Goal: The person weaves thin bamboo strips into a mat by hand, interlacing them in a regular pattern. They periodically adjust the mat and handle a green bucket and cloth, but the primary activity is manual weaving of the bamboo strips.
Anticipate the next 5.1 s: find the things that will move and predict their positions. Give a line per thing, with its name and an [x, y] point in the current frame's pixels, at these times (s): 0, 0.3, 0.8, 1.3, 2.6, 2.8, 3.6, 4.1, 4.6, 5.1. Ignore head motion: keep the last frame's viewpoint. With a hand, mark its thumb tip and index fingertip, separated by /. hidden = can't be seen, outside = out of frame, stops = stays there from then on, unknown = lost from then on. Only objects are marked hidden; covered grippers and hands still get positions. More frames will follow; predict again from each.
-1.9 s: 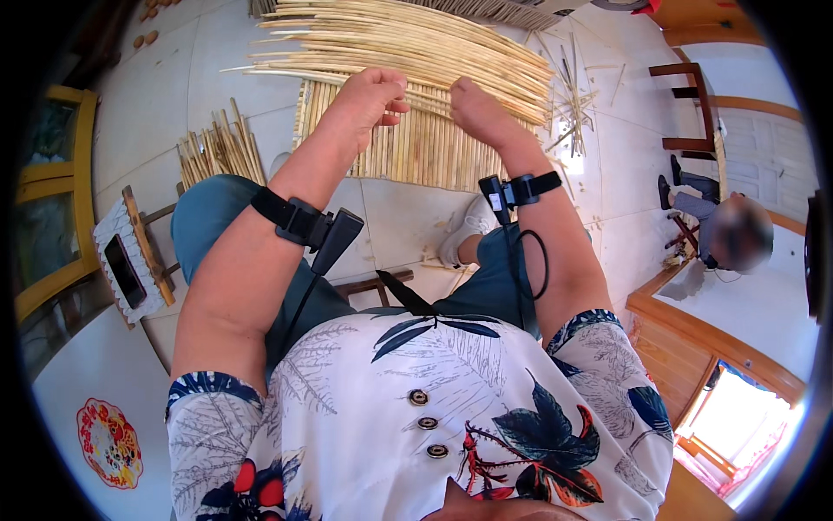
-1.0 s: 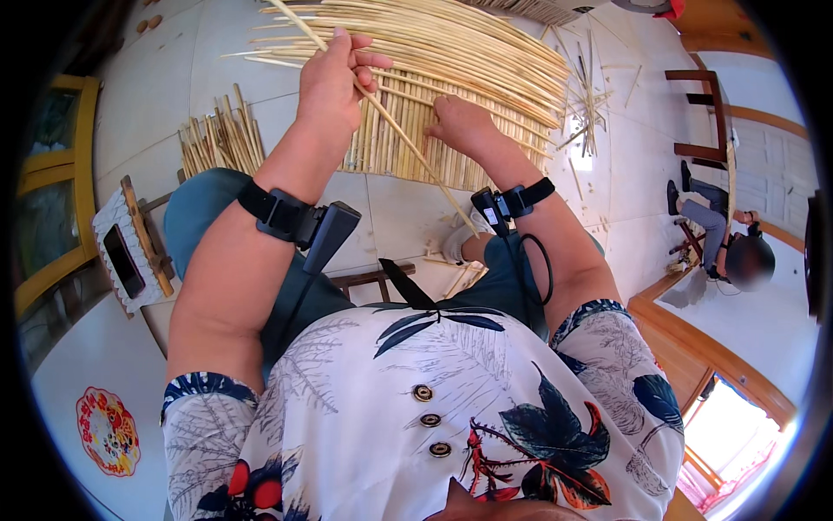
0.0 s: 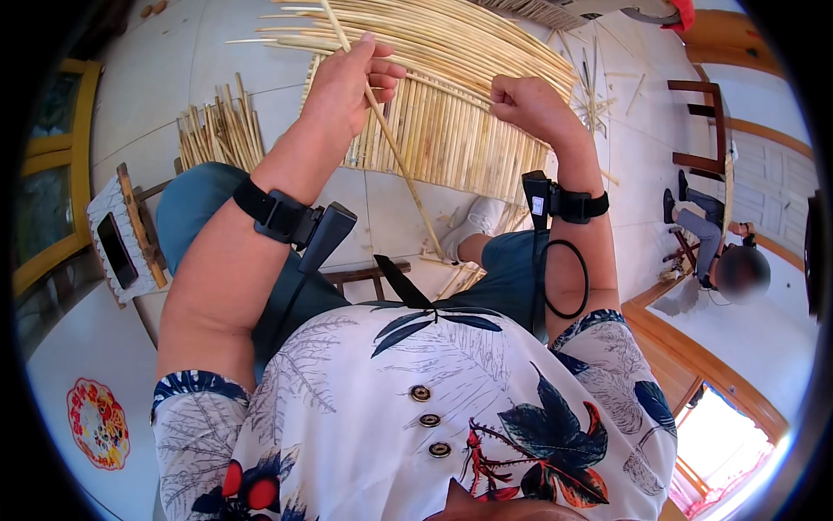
bundle of thin bamboo strips: [372, 102] [377, 95] [378, 83] [358, 91] [357, 95] stops
left hand: [368, 40]/[388, 53] [360, 39]/[379, 47] [360, 39]/[380, 49] [345, 52]/[364, 59] [345, 64]/[359, 72] [345, 65]/[359, 71] [343, 66]/[354, 73] [339, 67]/[339, 71] [333, 63]/[337, 67] [337, 63]/[345, 67]
right hand: [497, 104]/[505, 100] [461, 117]/[470, 114] [463, 118]/[469, 108] [484, 119]/[487, 115] [466, 116]/[470, 112] [457, 106]/[463, 107] [466, 121]/[473, 114] [446, 126]/[452, 124] [476, 107]/[478, 97] [476, 116]/[476, 109]

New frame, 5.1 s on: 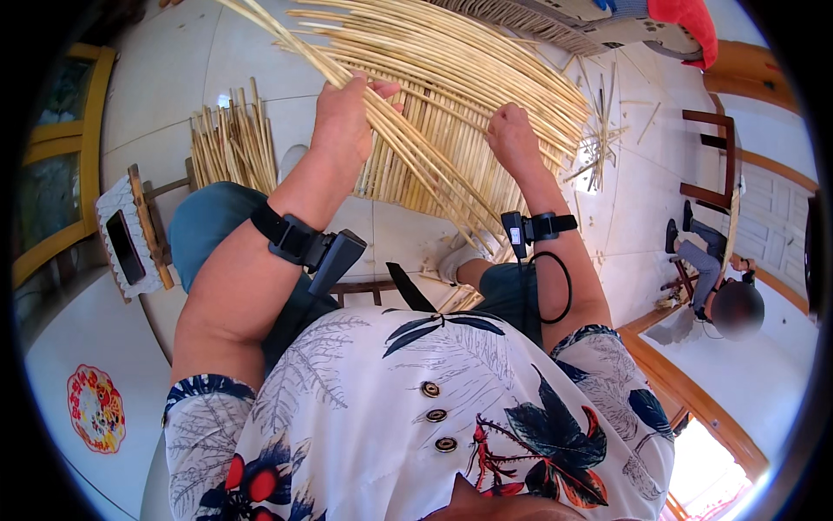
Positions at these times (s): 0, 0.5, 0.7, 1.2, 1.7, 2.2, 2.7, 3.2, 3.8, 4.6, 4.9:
bundle of thin bamboo strips: [375, 108] [373, 111] [371, 105] [372, 105] [373, 113] [376, 112] [373, 114] [364, 104] [402, 102] [588, 160] [606, 192]
left hand: [361, 72]/[368, 76] [355, 76]/[359, 78] [349, 69]/[359, 69] [355, 71]/[359, 72] [361, 80]/[363, 82] [362, 75]/[366, 74] [363, 80]/[365, 83] [353, 77]/[361, 77] [404, 75]/[410, 79] [448, 80]/[441, 79] [285, 20]/[305, 16]
right hand: [492, 132]/[493, 125] [477, 121]/[481, 123] [459, 141]/[459, 143] [486, 141]/[490, 131] [483, 128]/[488, 126] [462, 145]/[463, 144] [489, 144]/[497, 136] [480, 143]/[480, 139] [426, 168]/[439, 124] [570, 140]/[570, 136] [607, 166]/[603, 162]

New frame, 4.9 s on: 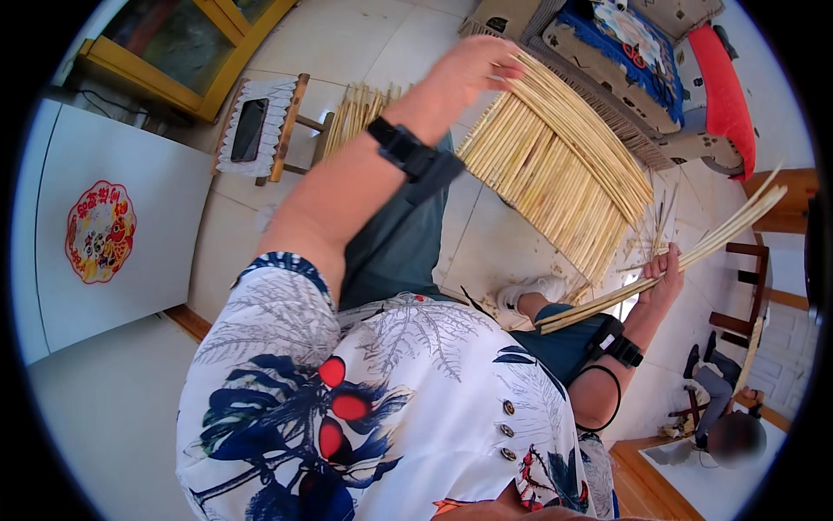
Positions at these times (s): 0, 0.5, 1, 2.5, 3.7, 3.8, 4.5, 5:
bundle of thin bamboo strips: [669, 268] [656, 272] [657, 313] [637, 268] [564, 106] [561, 103] [566, 111] [566, 124]
left hand: [512, 46]/[518, 52] [288, 139]/[273, 125] [261, 135]/[240, 124] [607, 63]/[575, 24] [591, 71]/[580, 82] [588, 73]/[575, 81] [597, 86]/[587, 89] [597, 103]/[587, 101]
right hand: [674, 246]/[671, 244] [675, 249]/[670, 263] [679, 291]/[674, 305] [659, 239]/[653, 239] [598, 208]/[605, 201] [593, 208]/[598, 198] [592, 207]/[590, 199] [607, 165]/[593, 163]

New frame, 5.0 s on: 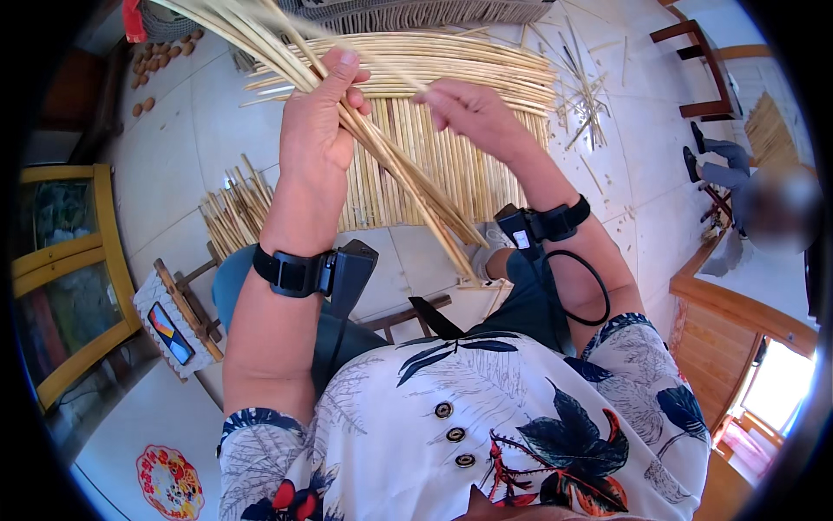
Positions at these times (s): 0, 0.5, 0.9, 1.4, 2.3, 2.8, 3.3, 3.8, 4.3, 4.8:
bundle of thin bamboo strips: [342, 109] [316, 104] [309, 94] [306, 96] [314, 102] [317, 101] [319, 101] [320, 106] [329, 103] [308, 108]
single long bamboo strip: hidden hidden hidden hidden [515, 85] [536, 97] [557, 109] [564, 116] [470, 86] hidden
left hand: [350, 54]/[345, 59] [304, 50]/[305, 60] [309, 43]/[301, 55] [304, 51]/[295, 62] [315, 56]/[309, 65] unknown
right hand: [430, 96]/[418, 103] [463, 104]/[464, 93] [472, 116]/[466, 108] [457, 126]/[453, 116] [521, 90]/[512, 87] [541, 96]/[531, 93] [555, 111]/[549, 103] [574, 127]/[568, 117] [479, 95]/[471, 93] [448, 124]/[451, 119]

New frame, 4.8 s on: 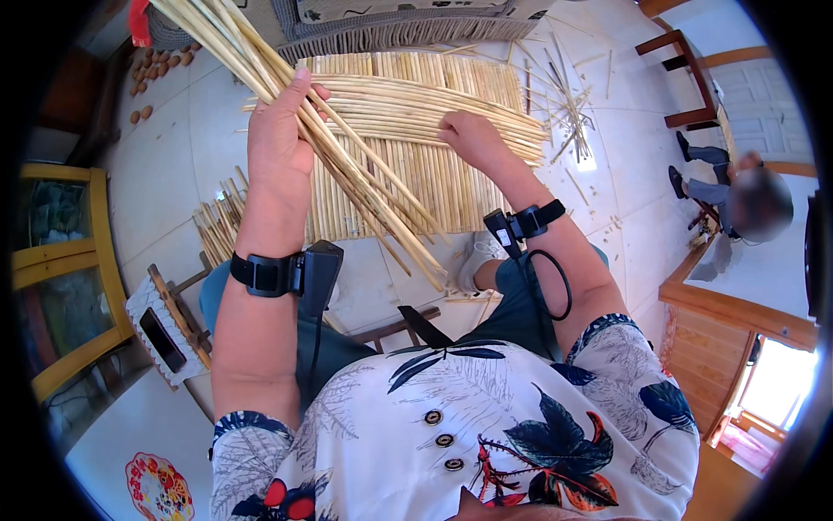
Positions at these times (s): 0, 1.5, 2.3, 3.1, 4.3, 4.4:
left hand: [303, 72]/[302, 76] [292, 70]/[291, 78] [292, 71]/[290, 79] [301, 72]/[299, 72] [286, 71]/[281, 68] [288, 70]/[283, 65]
right hand: [440, 135]/[443, 130] [441, 134]/[445, 130] [450, 157]/[445, 151] [430, 136]/[428, 139] [451, 116]/[451, 122] [448, 116]/[447, 123]

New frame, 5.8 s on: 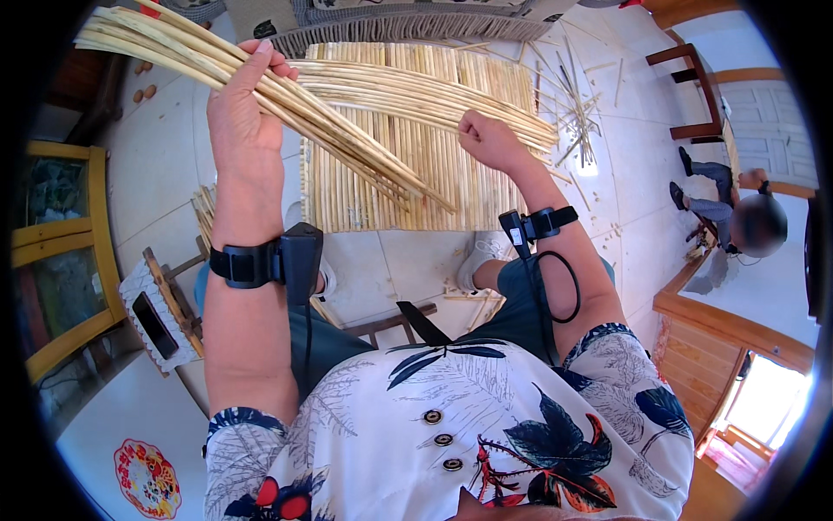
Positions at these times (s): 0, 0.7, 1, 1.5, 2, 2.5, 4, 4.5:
bundle of thin bamboo strips: [271, 94] [295, 93] [289, 92] [283, 97] [309, 96] [290, 99] [291, 96] [271, 94]
left hand: [264, 48]/[258, 45] [291, 47]/[285, 42] [279, 54]/[274, 54] [279, 58]/[277, 57] [309, 54]/[303, 53] [286, 60]/[275, 58] [284, 63]/[286, 62] [261, 60]/[242, 56]
right hand: [462, 135]/[467, 133] [425, 133]/[417, 143] [467, 135]/[470, 127] [461, 140]/[467, 135] [423, 129]/[419, 142] [466, 129]/[466, 121] [451, 118]/[452, 116] [472, 142]/[476, 134]

